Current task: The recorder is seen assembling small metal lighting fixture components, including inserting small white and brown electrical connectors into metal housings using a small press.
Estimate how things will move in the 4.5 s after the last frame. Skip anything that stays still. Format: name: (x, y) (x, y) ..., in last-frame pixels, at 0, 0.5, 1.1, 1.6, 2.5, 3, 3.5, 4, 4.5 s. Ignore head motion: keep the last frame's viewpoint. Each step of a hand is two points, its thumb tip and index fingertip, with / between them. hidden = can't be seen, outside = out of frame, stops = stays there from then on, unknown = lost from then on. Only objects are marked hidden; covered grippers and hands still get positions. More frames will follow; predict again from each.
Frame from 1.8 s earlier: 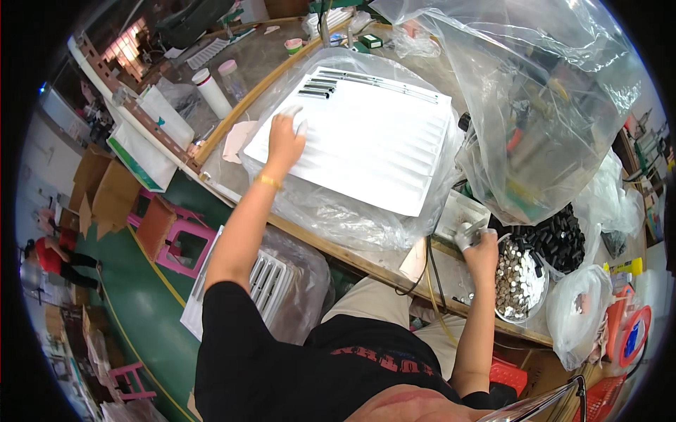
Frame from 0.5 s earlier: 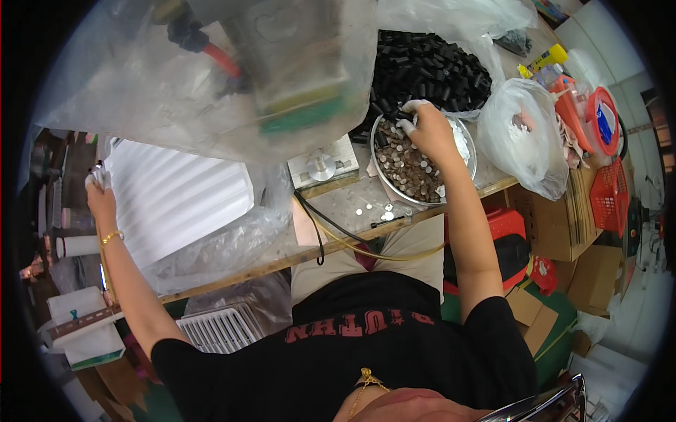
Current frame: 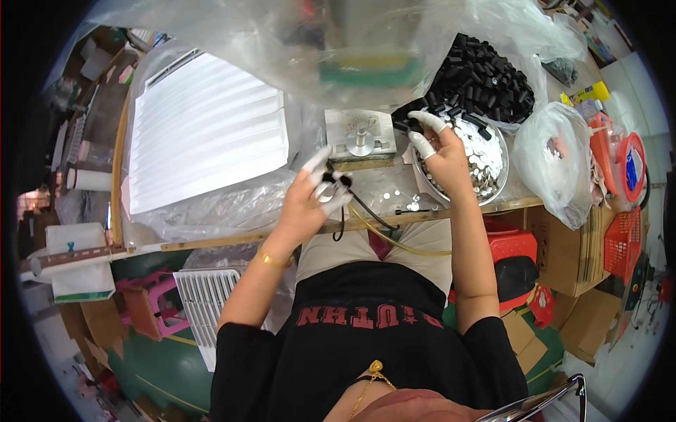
short chrome tube: (345, 181) (344, 174) (342, 165) (362, 161) (345, 168) (347, 175) (350, 178) (376, 198) (410, 105)
short chrome tube: (328, 178) (329, 171) (330, 164) (351, 159) (334, 167) (333, 177) (336, 180) (360, 184) (364, 152)
short chrome tube: (326, 192) (352, 154) (325, 175) (345, 166) (326, 175) (320, 179) (323, 178) (345, 180) (363, 160)
black plastic sleeve: (414, 126) (360, 122) (365, 127) stops
left hand: (346, 196)/(337, 174) (368, 168)/(357, 152) (350, 184)/(340, 156) (367, 176)/(360, 151) (352, 188)/(336, 159) (356, 190)/(348, 180) (355, 183)/(353, 172) (370, 184)/(371, 173) (356, 157)/(351, 147)
right hand: (410, 136)/(412, 118) (357, 134)/(360, 117) (457, 143)/(456, 135) (455, 148)/(451, 140) (390, 138)/(372, 120) (376, 128)/(372, 116) (375, 127)/(374, 116) (394, 178)/(375, 166) (383, 120)/(383, 111)

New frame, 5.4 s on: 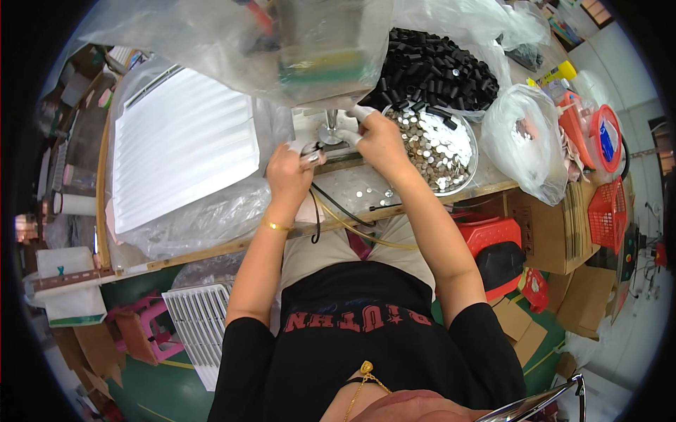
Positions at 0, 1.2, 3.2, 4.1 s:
short chrome tube: (332, 119) (343, 119) (249, 206) (249, 206)
short chrome tube: (313, 150) (333, 141) (315, 159) (332, 150)
black plastic sleeve: hidden (380, 108) (338, 120) (338, 120)
left hand: (307, 158)/(305, 145) (339, 126)/(324, 118) (316, 169)/(308, 164) (324, 153)/(323, 139)
right hand: (346, 129)/(350, 108) (377, 118)/(376, 102) (416, 128)/(416, 124) (358, 123)/(350, 111)

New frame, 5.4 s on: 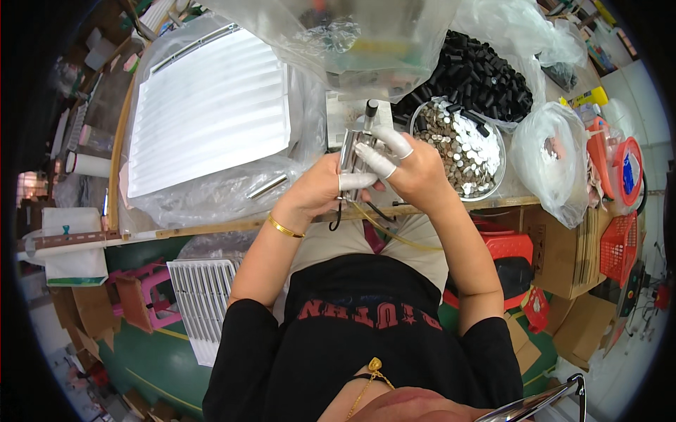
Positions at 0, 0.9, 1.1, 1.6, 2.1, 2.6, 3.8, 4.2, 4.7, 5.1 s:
short chrome tube: (363, 158) (415, 91) (407, 98) (380, 114) (363, 107) (360, 106) (268, 187) stops
short chrome tube: (348, 155) (364, 140) (367, 145) (367, 149) (355, 141) (353, 118) (357, 128) (359, 137) (326, 145) (339, 155)
black plastic sleeve: hidden hidden hidden hidden hidden hidden (417, 112) (364, 103) (367, 111) (367, 111)
left hand: (371, 175)/(379, 163) (365, 145)/(355, 125) (368, 147)/(357, 131) (360, 150)/(358, 133) (340, 145)/(344, 125) (365, 119)/(354, 104) (360, 134)/(345, 126) (366, 143)/(347, 136) (345, 155)/(324, 139) (354, 164)/(338, 148)
right hand: (381, 167)/(367, 144) (389, 104)/(390, 99) (381, 115)/(387, 105) (381, 131)/(388, 116) (375, 122)/(380, 107) (362, 130)/(368, 118) (417, 123)/(418, 104) (365, 114)/(365, 97) (458, 140)/(461, 134) (465, 154)/(462, 146)

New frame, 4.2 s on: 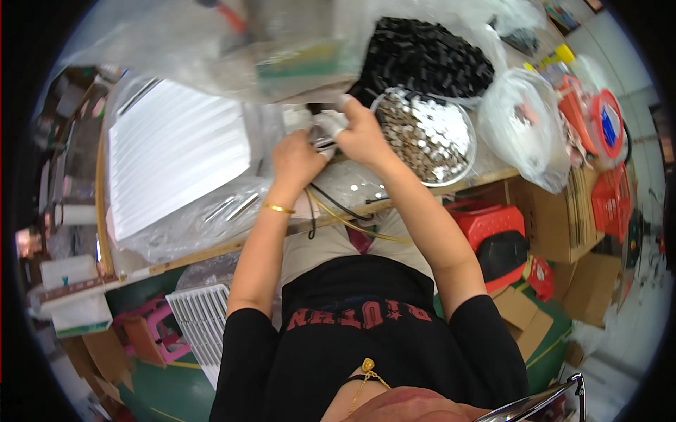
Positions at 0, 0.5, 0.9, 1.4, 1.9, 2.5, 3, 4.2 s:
short chrome tube: (322, 142) (290, 156) (305, 163) (320, 144) (325, 145) (328, 159) (375, 96) (333, 128)
left hand: (330, 147)/(311, 144) (310, 163)/(288, 151) (321, 170)/(303, 157) (333, 149)/(314, 134) (329, 149)/(313, 143) (333, 181)/(322, 140) (336, 142)/(315, 128) (336, 151)/(321, 136)
right hand: (321, 119)/(318, 103) (422, 126)/(423, 120) (432, 139)/(428, 132) (381, 128)/(378, 119) (329, 109)/(333, 98) (329, 178)/(328, 158) (371, 97)/(372, 92) (336, 137)/(334, 112)

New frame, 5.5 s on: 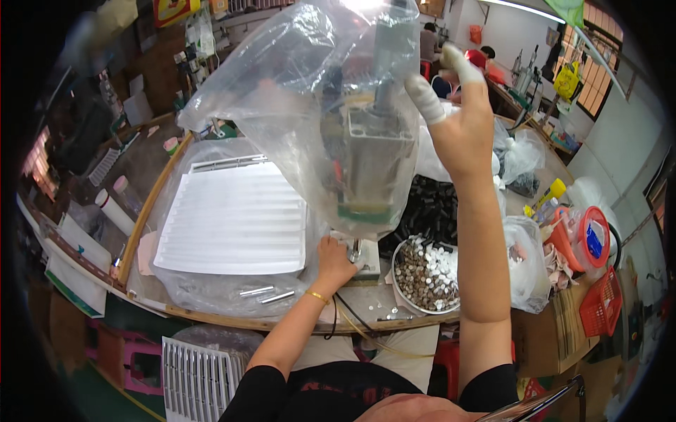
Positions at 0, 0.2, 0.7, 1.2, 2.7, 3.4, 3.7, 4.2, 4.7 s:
short chrome tube: (257, 291) (257, 291) (257, 291) (257, 291) (260, 275) outside outside hidden hidden
short chrome tube: (278, 296) (278, 296) (278, 296) (278, 296) (266, 274) outside outside hidden hidden
short chrome tube: (354, 251) (354, 251) (354, 251) (356, 239) (265, 280) outside outside hidden hidden
clear plastic cover bag: (327, 111) (320, 98) (379, 128) (381, 166) stops
left hand: (362, 258)/(347, 250) (362, 257)/(347, 248) (365, 256)/(349, 247) (370, 244)/(359, 234) (269, 287)/(258, 280) outside outside outside (191, 260)/(174, 248)
right hand: (407, 85)/(446, 53) outside (437, 46)/(429, 41) (393, 249)/(400, 235) (365, 281)/(363, 267) (358, 283)/(352, 271) (362, 282)/(357, 270) (352, 296)/(349, 282) (369, 301)/(367, 287)

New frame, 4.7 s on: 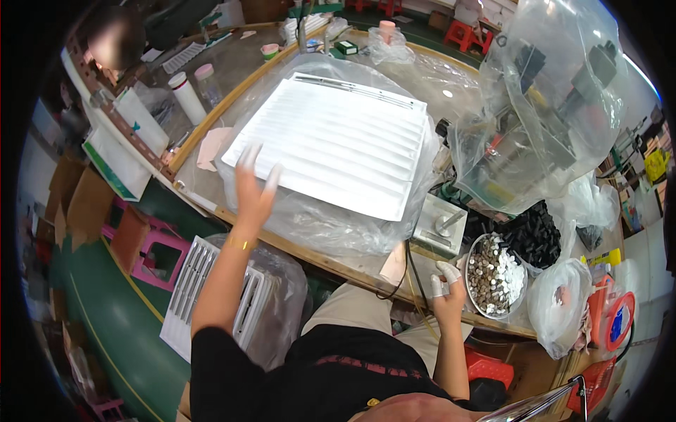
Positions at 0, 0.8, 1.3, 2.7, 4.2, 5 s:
white grooved plastic tray: (333, 142) (289, 118) (311, 53) (319, 65) hidden hidden
stack of trays of chrome tubes in a plastic bag: (330, 160) (330, 160) (330, 160) (334, 137) (306, 172) (315, 171)
left hand: (271, 169)/(256, 150) (249, 126)/(264, 139) (315, 83)/(314, 84) (222, 139)/(235, 139) (288, 233)/(284, 227) (271, 214)/(258, 208)
right hand: (435, 278)/(441, 264) (438, 284)/(441, 270) (439, 296)/(443, 283) (421, 182)/(417, 186) (296, 259)/(309, 248) (292, 244)/(302, 236)

